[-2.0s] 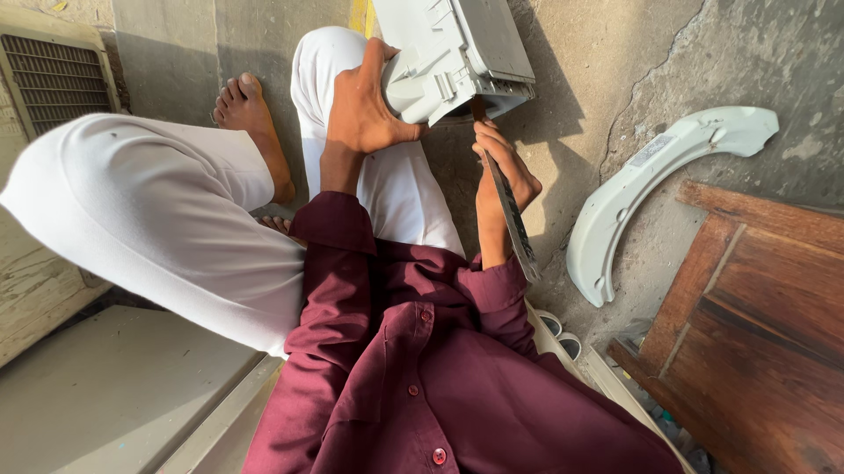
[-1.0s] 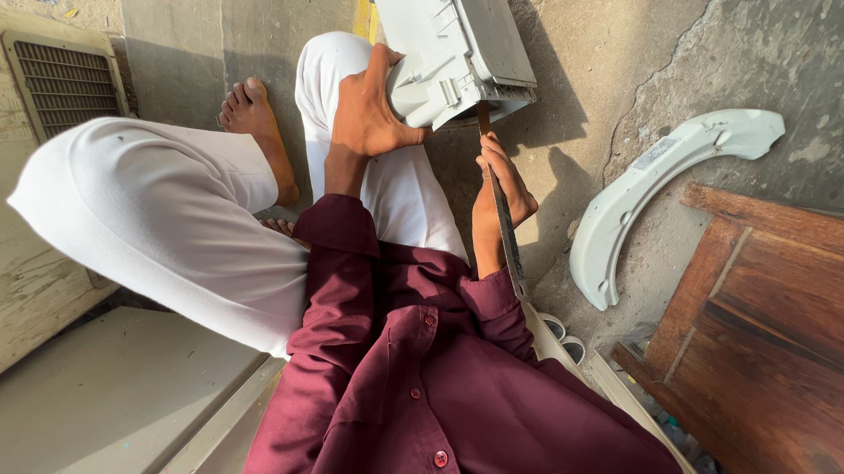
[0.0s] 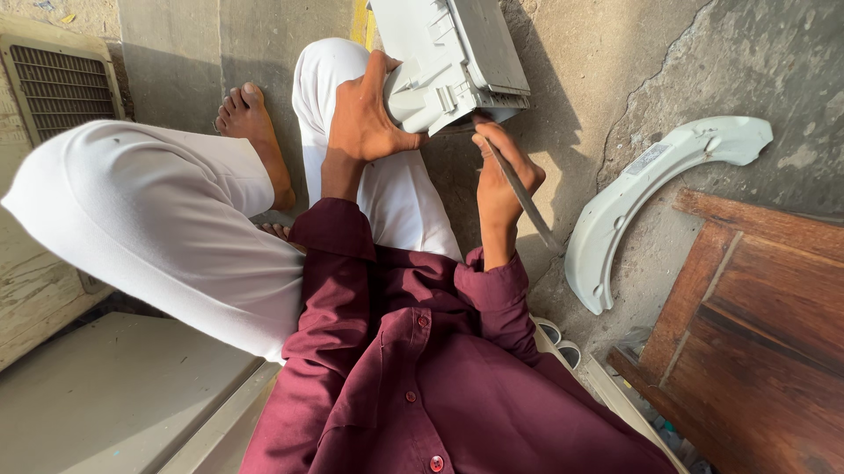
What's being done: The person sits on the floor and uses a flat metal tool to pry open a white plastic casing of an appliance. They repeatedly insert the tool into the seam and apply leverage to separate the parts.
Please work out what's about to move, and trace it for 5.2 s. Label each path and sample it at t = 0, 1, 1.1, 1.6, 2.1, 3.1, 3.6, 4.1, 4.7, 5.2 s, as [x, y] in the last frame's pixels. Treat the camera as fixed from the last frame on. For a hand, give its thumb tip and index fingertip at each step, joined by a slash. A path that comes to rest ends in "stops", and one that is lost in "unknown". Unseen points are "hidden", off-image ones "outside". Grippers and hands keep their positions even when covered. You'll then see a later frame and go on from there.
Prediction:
white plastic appliance casing: [448, 58] [450, 57] [446, 56] [447, 60] [446, 60] [443, 62] [445, 57] [452, 67] [451, 70] [453, 75]
orange and black hacksaw blade: [516, 184] [504, 195] [501, 164] [493, 168] [507, 170] [488, 186] [543, 158] [596, 141] [601, 148] [579, 141]
right hand: [478, 136]/[481, 124] [472, 131]/[471, 119] [472, 129]/[472, 119] [473, 123]/[470, 116] [469, 126]/[466, 117] [460, 121]/[457, 110] [489, 120]/[485, 113] [547, 120]/[542, 117] [553, 124]/[549, 124] [537, 122]/[528, 128]

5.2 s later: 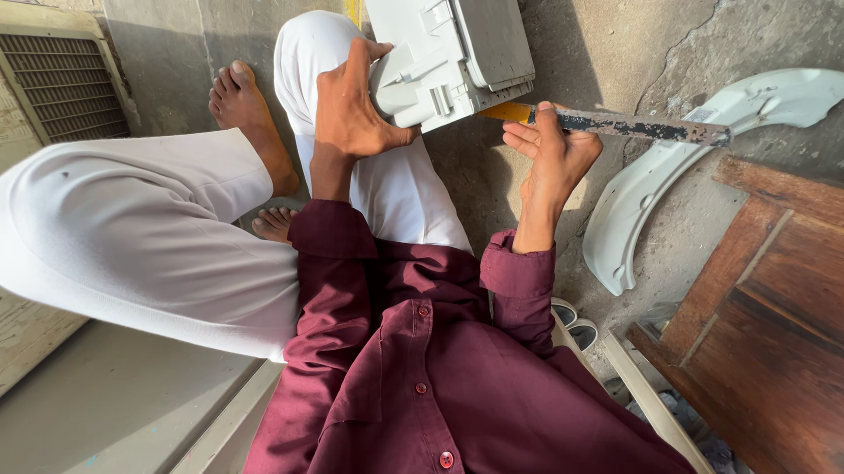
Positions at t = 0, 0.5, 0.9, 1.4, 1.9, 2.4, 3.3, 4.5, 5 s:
orange and black hacksaw blade: [600, 122] [600, 114] [595, 136] [585, 133] [590, 140] [603, 137] [589, 140] [542, 173] [554, 153]
right hand: [550, 101]/[541, 107] [552, 94]/[536, 105] [548, 103]/[534, 108] [546, 105]/[532, 102] [549, 113]/[542, 103] [550, 106]/[542, 100] [543, 109]/[535, 99] [506, 127]/[504, 109] [506, 114]/[506, 97]

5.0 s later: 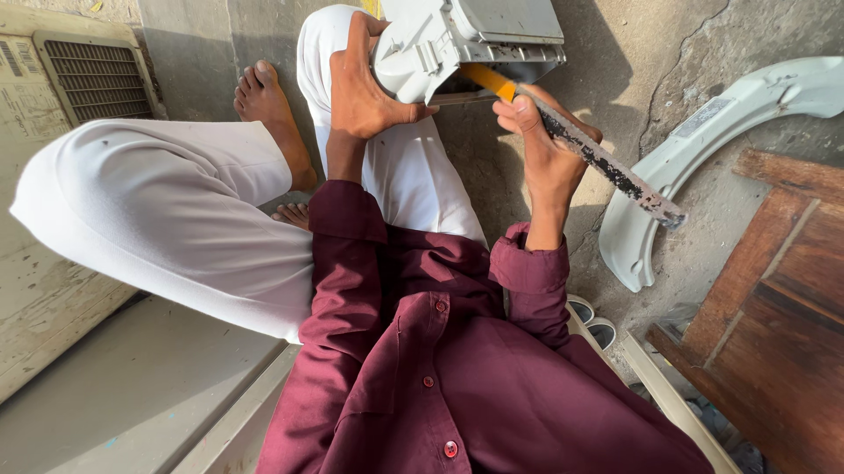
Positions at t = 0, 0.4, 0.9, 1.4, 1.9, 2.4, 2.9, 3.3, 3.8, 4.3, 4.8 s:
orange and black hacksaw blade: [570, 137] [570, 133] [594, 115] [596, 124] [588, 127] [574, 133] [562, 144] [579, 136] [592, 134] [611, 123] [618, 115]
right hand: [521, 97]/[521, 81] [533, 91]/[530, 79] [539, 82]/[535, 74] [543, 79]/[536, 73] [542, 89]/[538, 82] [533, 100]/[530, 90] [529, 111]/[526, 101] [536, 99]/[533, 89] [543, 95]/[539, 87] [562, 88]/[555, 82] [566, 85]/[559, 79]

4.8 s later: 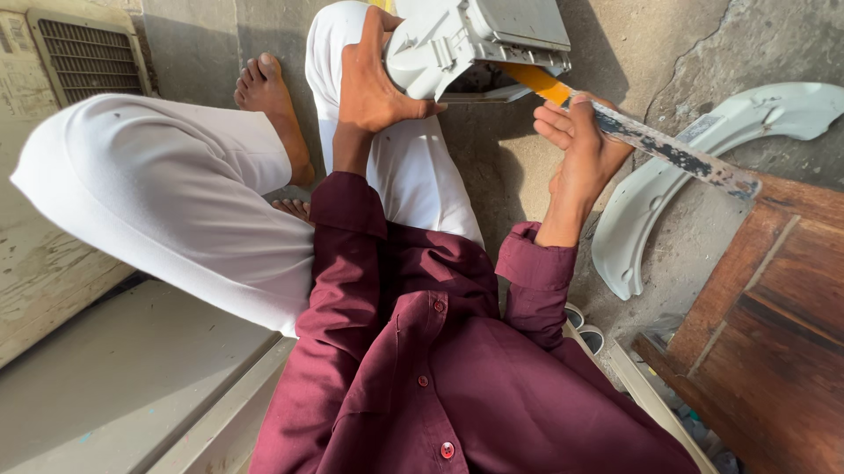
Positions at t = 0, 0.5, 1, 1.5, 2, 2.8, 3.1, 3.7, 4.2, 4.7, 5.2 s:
white plastic appliance casing: [475, 37] [473, 28] [474, 28] [475, 26] [475, 26] [472, 25] [468, 18] [470, 14] outside [412, 2] [381, 9]
orange and black hacksaw blade: [622, 126] [610, 111] [609, 110] [611, 119] [594, 131] [589, 134] [607, 108] [616, 113] [521, 178] [471, 195] [458, 186]
left hand: [441, 97]/[401, 24] [440, 97]/[402, 24] [440, 96]/[402, 23] [440, 97]/[402, 25] [442, 98]/[403, 24] [440, 99]/[401, 24] [438, 94]/[399, 20] [425, 96]/[402, 17] [369, 77]/outside [328, 80]/outside [266, 42]/outside
right hand: [574, 95]/[567, 89] [562, 88]/[555, 86] [552, 86]/[547, 83] [549, 95]/[543, 90] [551, 99]/[545, 96] [559, 101]/[553, 96] [566, 92]/[561, 88] [563, 92]/[555, 91] [474, 152]/[483, 124] [438, 172]/[442, 144] [404, 147]/[405, 116]

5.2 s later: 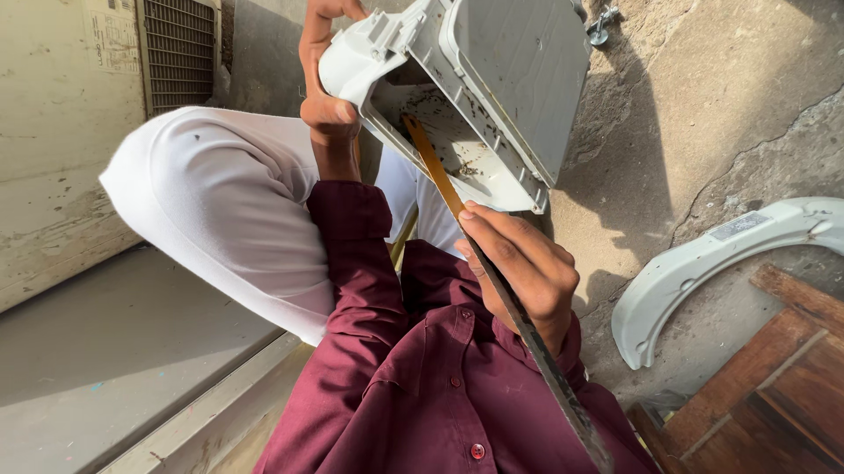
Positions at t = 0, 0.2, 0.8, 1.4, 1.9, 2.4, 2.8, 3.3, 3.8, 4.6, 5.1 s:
white plastic appliance casing: [462, 90] [420, 78] [431, 100] [458, 115] [464, 121] [467, 126] [476, 129] [470, 131] [477, 130] [473, 135] [476, 138]
orange and black hacksaw blade: [501, 287] [443, 278] [500, 277] [501, 272] [526, 264] [520, 250] [519, 247] [525, 258] [535, 275] [518, 304] [569, 297]
left hand: [349, 104]/[357, 10] [306, 70]/[318, 2] [327, 62]/[327, 39] [346, 87]/[378, 60] [356, 93]/[387, 54] [362, 85]/[403, 53] [367, 98]/[408, 58] [362, 96]/[400, 59] [368, 94]/[406, 59] [369, 92]/[405, 59] [376, 98]/[411, 62]
right hand: [457, 234]/[466, 211] [412, 231]/[411, 205] [452, 224]/[456, 205] [489, 238]/[490, 221] [504, 226]/[500, 214] [504, 224]/[493, 213] [488, 216]/[475, 214] [494, 228]/[484, 220] [502, 243]/[495, 221] [484, 234]/[486, 216] [515, 239]/[512, 220]

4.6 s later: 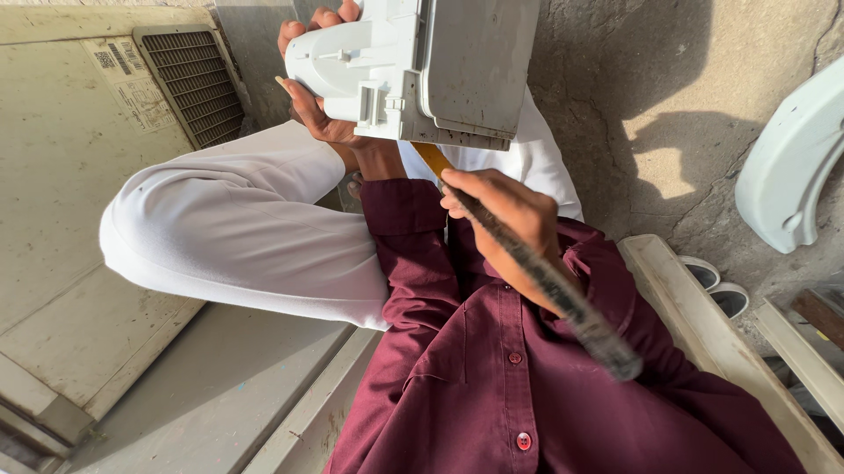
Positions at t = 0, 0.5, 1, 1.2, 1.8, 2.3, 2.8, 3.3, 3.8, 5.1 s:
white plastic appliance casing: [419, 71] [421, 75] [417, 73] [418, 70] [425, 68] [420, 66] [423, 72] [422, 70] [431, 64] [436, 78]
orange and black hacksaw blade: [520, 253] [576, 229] [499, 261] [597, 237] [595, 243] [578, 249] [555, 261] [494, 267] [476, 254] [528, 237]
left hand: [285, 82]/[298, 27] [291, 85]/[303, 28] [288, 86]/[301, 36] [309, 90]/[290, 40] [288, 75]/[297, 13] [286, 69]/[301, 11] [289, 78]/[297, 27] [298, 76]/[306, 23] [322, 75]/[305, 36] [371, 64]/[317, 65]
right hand: [457, 185]/[449, 165] [490, 179]/[475, 160] [456, 198]/[446, 175] [512, 189]/[499, 172] [522, 190]/[512, 169] [507, 190]/[497, 173] [499, 196]/[494, 175] [477, 210]/[475, 182] [465, 215]/[461, 187] [490, 186]/[483, 154]

